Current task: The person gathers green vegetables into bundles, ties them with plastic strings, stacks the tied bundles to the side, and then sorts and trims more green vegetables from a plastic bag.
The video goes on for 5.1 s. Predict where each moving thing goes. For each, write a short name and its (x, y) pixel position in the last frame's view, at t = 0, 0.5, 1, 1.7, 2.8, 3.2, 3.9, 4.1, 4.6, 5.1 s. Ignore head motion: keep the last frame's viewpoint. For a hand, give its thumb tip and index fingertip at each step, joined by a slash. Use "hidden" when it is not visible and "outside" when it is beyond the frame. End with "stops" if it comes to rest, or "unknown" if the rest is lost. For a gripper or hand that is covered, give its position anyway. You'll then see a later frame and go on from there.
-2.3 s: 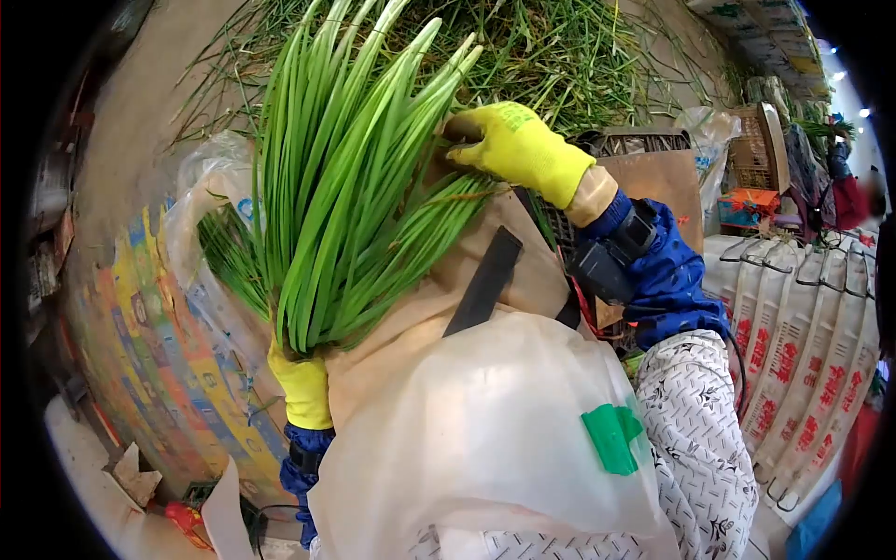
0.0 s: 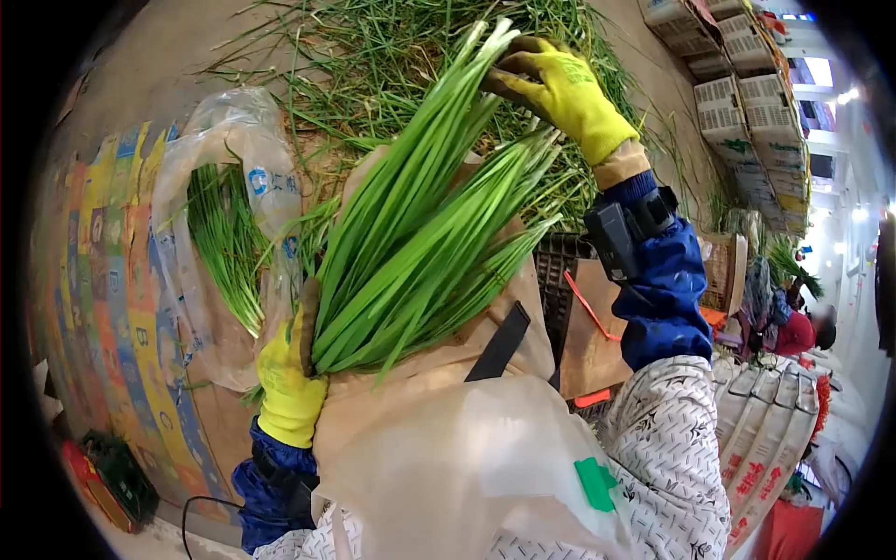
bunch of trimmed green chives: (420, 231) (411, 224) (405, 225) (441, 225) (445, 235) (382, 225) (491, 143) (515, 127) (579, 89) (625, 18)
left hand: (317, 351)/(310, 289) (320, 354)/(306, 305) (315, 342)/(293, 294) (304, 352)/(286, 300) (269, 358)/(254, 297) (205, 304)/(211, 213) (383, 46)/(461, 42) (419, 10)/(483, 21) outside unknown
right hand: (502, 85)/(506, 56) (485, 89)/(466, 57) (698, 87)/(690, 88) (589, 165)/(572, 158) (609, 153)/(605, 137) (580, 275)/(563, 265) (674, 241)/(649, 223) (682, 200)/(671, 176) (580, 234)/(552, 220) (683, 217)/(598, 208)

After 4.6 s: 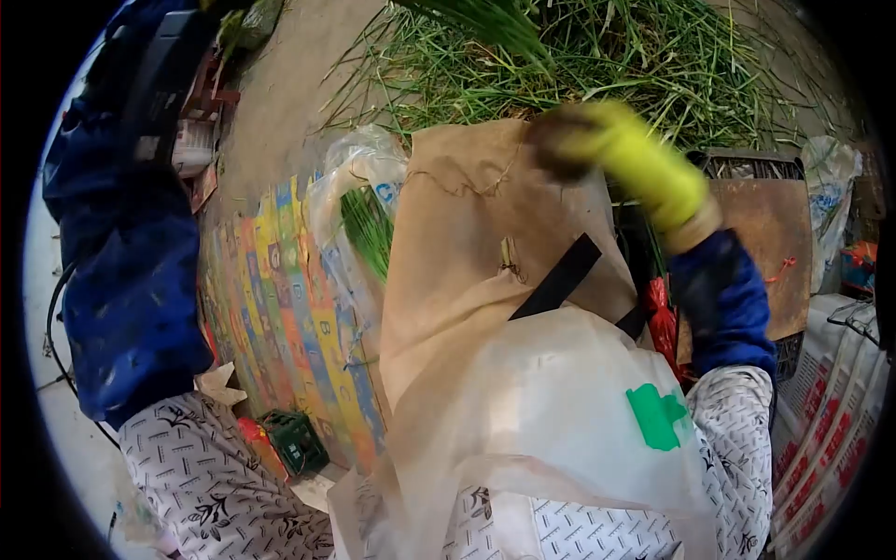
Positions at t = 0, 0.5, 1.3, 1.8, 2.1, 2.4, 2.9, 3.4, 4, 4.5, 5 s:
bunch of trimmed green chives: (476, 20) outside outside (390, 178) (378, 220) (382, 216) (362, 208) (363, 206) (399, 192) (407, 197) (418, 211)
left hand: (303, 32)/(357, 1) outside (447, 172)/(442, 80) (302, 187)/(356, 123) (330, 211)/(363, 165) (328, 198)/(360, 146) (311, 178)/(340, 125) (345, 150)/(351, 126) (358, 134)/(377, 118) (355, 161)/(365, 137) (346, 134)/(372, 92)
right hand: (546, 137)/(539, 138) (550, 52)/(423, 114) outside (498, 271)/(504, 173) (441, 273)/(417, 170) (414, 203)/(417, 167) (404, 230)/(393, 154) (332, 143)/(323, 140) (400, 182)/(399, 114) (419, 144)/(428, 121) (400, 144)/(418, 131)

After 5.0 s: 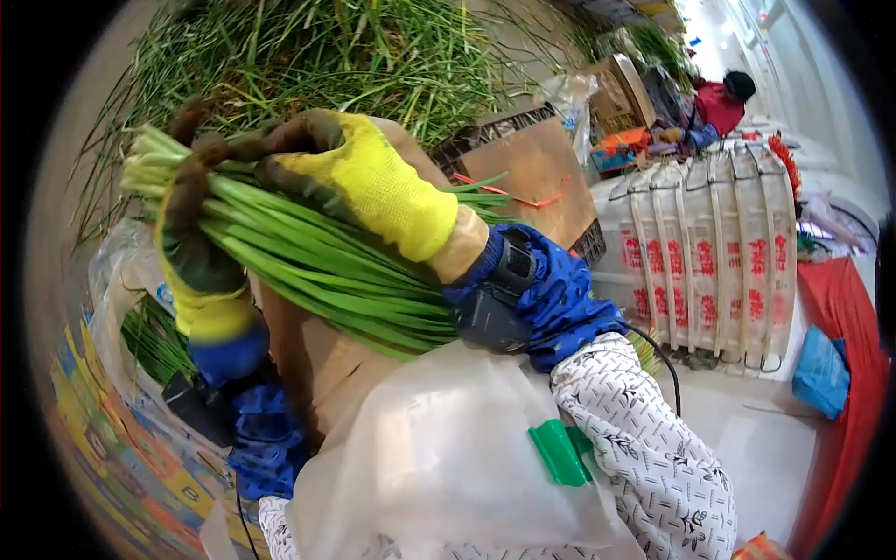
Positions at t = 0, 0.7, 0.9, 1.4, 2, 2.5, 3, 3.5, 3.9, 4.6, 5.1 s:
bunch of trimmed green chives: (308, 252) outside (705, 177) (565, 248) (554, 197) (559, 197) (551, 208) stops
bunch of untrimmed green chives: (154, 340) (154, 340) (154, 340) (154, 340) (154, 340) (154, 340) (154, 340) (154, 340) (154, 340) (154, 340) (191, 347)
right hand: (268, 171)/(271, 156) (603, 5)/outside (779, 135)/(793, 109) (557, 243)/(573, 215) (536, 210)/(570, 178) (549, 205)/(577, 186) (559, 212)/(567, 196) (559, 147)/(558, 140) (579, 161)/(580, 166) (538, 147)/(546, 124) (417, 129)/(401, 103)

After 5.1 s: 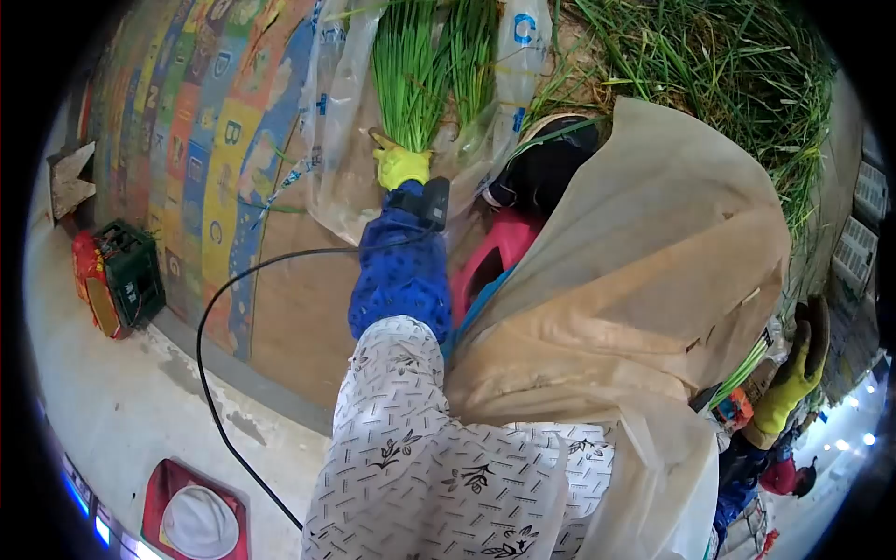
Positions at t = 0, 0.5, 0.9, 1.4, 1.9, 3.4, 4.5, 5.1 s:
bunch of untrimmed green chives: (427, 70) (412, 86) (426, 93) (429, 93) (423, 89) (477, 52) (520, 36) (747, 106)
clear plastic bag with blue print: (427, 112) (427, 112) (427, 112) (427, 112) (427, 112) (428, 129) (473, 113) (518, 91)
left hand: (430, 151)/(369, 134) (394, 143)/(377, 124) (411, 148)/(412, 138) (404, 140)/(414, 132) (388, 142)/(400, 134) (408, 190)/(398, 171) (389, 58)/(334, 62) outside
right hand: (807, 328)/(818, 303) (654, 159)/(622, 106) (460, 99)/(459, 87) (465, 149)/(460, 126) (481, 121)/(470, 119) (494, 72)/(491, 87) (562, 119)/(539, 100) (803, 220)/(771, 210)

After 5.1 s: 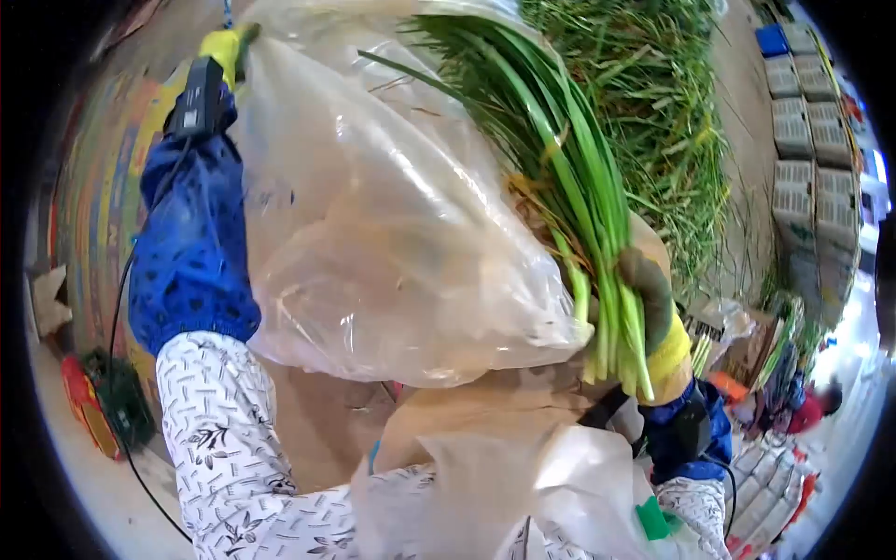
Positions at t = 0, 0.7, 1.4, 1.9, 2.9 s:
bunch of untrimmed green chives: (560, 168) (585, 198) (659, 221) (668, 214) (731, 251)
clear plastic bag with blue print: (399, 210) (479, 161) (448, 165) (492, 151) (521, 88)
left hand: (276, 48)/(243, 37) (515, 297)/(510, 223) (368, 197)/(355, 167) (676, 284)/(667, 197) outside/(500, 2)
right hand: (620, 260)/(583, 267) (615, 231)/(567, 221) (693, 265)/(654, 246) (676, 319)/(653, 280) (730, 316)/(708, 306)

